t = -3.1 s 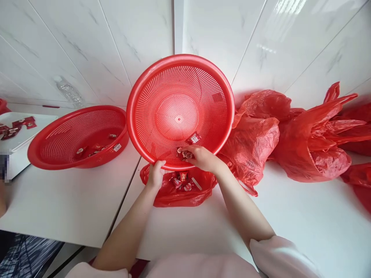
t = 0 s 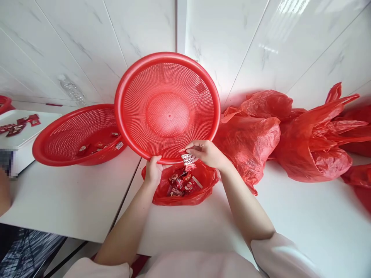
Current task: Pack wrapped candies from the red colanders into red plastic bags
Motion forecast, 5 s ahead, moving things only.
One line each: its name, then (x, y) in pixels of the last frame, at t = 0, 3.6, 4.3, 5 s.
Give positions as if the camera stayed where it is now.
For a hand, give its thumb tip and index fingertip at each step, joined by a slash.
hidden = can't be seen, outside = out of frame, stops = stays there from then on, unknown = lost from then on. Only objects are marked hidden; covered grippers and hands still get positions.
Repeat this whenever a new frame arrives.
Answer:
red plastic colander: (168, 109) (69, 146) stops
red plastic bag: (181, 185) (184, 184) (219, 209) (222, 201)
red candy packet with white label: (188, 160) (187, 173) hidden hidden
right hand: (188, 151)/(185, 152) (222, 181)/(219, 176) (282, 145)/(289, 139) (228, 152)/(219, 144)

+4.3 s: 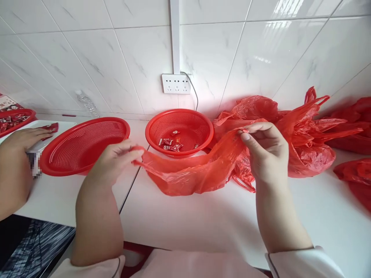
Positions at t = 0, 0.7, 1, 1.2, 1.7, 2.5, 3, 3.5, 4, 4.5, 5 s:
red plastic bag: (188, 171) (192, 169) (192, 165) (185, 160) (191, 159) (206, 167) (221, 170) (200, 156) (198, 156) (199, 159) (187, 161)
left hand: (142, 152)/(140, 159) (201, 135)/(202, 147) (193, 138)/(205, 142) (191, 137)/(202, 139) (189, 148)/(195, 147) (179, 156)/(180, 156) (212, 166)/(213, 153) (182, 126)/(186, 145) (173, 121)/(171, 138) (213, 160)/(217, 157) (191, 138)/(199, 142)
right hand: (246, 135)/(252, 131) (208, 143)/(199, 136) (215, 146)/(215, 138) (211, 162)/(208, 160) (200, 144)/(193, 133) (232, 144)/(232, 148) (233, 144)/(231, 143) (225, 130)/(212, 134) (235, 126)/(234, 142) (199, 146)/(193, 147) (212, 158)/(210, 160)

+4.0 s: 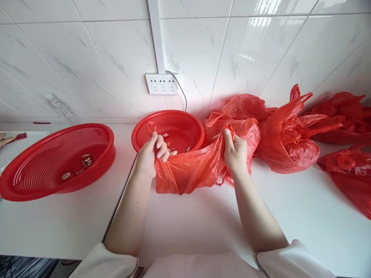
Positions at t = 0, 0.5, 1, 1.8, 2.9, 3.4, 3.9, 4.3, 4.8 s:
red plastic bag: (189, 170) (188, 184) (175, 183) (191, 174) (182, 184) (268, 238) (345, 189) stops
red plastic bag: (243, 106) (243, 106) (243, 106) (243, 106) (243, 106) (243, 106) (243, 106) (243, 106) (252, 107)
left hand: (159, 130)/(158, 148) (206, 173)/(209, 168) (181, 147)/(189, 150) (184, 160)/(191, 159) (157, 168)/(167, 167) (159, 167)/(162, 169) (161, 170)/(162, 170) stops
right hand: (226, 130)/(227, 147) (189, 161)/(182, 161) (204, 171)/(203, 173) (192, 152)/(188, 141) (188, 191)/(182, 171) (283, 227)/(266, 230) unknown

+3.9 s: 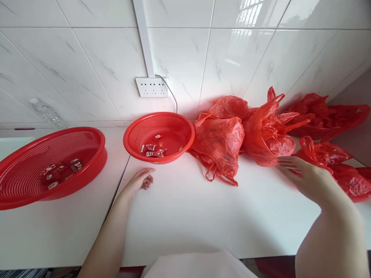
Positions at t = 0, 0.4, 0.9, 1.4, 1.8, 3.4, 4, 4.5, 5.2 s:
red plastic colander with white sticker: (159, 137) (159, 137) (159, 137) (159, 137) (159, 137) (159, 137) (159, 137) (159, 137) (146, 124)
red plastic bag: (229, 107) (229, 107) (234, 108) (220, 100) (200, 114) (178, 188) (175, 193) (170, 191) (170, 191)
left hand: (153, 171)/(155, 171) (153, 172)/(155, 173) (152, 171)/(155, 173) (152, 172)/(155, 173) (152, 172)/(153, 179) (162, 197)/(163, 193) (156, 202)/(164, 206) (138, 160)/(147, 165) (147, 170)/(150, 164)

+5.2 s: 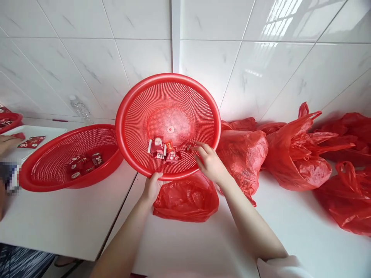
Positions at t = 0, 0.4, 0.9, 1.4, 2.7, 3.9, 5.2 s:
red plastic colander with white sticker: (168, 127) (174, 130) (186, 135) (178, 132) (174, 128) (178, 128) (190, 134)
red candy packet with white dots: hidden hidden (191, 159) (193, 183) (189, 191) (189, 191) hidden
small orange-red wrapped candy: (169, 146) (169, 146) (169, 146) (169, 146) (187, 173) (184, 197) hidden
red and gold wrapped candy: hidden hidden hidden (185, 161) (185, 161) (195, 176) (196, 197)
left hand: (164, 172)/(167, 166) (167, 173)/(169, 164) (172, 176)/(176, 168) (169, 174)/(174, 169) (168, 173)/(172, 166) (169, 174)/(173, 166) (175, 176)/(179, 167)
right hand: (198, 155)/(191, 150) (186, 170)/(187, 159) (191, 160)/(188, 156) (194, 191)/(191, 188) (188, 172)/(185, 173) (195, 180)/(189, 174) (185, 168)/(181, 163)

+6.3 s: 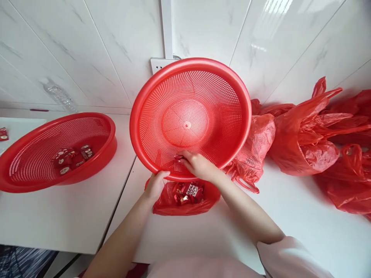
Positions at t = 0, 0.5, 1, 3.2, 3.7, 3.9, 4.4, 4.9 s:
red plastic colander with white sticker: (190, 120) (157, 113) (156, 110) (0, 248) (60, 169) (56, 160) (52, 160) (52, 160)
red plastic bag: (185, 198) (185, 198) (185, 198) (185, 198) (185, 198) (185, 198) (185, 198) (186, 190)
red candy packet with white edges: (181, 158) (186, 160) (170, 194) (170, 194) (170, 194) (170, 194) (170, 194) hidden
left hand: (171, 171)/(174, 159) (158, 163)/(163, 159) (157, 163)/(161, 158) unknown
right hand: (181, 160)/(177, 157) (188, 158)/(181, 158) (194, 158)/(190, 149) (132, 209)/(132, 188) (111, 175)/(114, 164) (109, 177)/(105, 156) (197, 176)/(203, 170) (223, 176)/(219, 178)

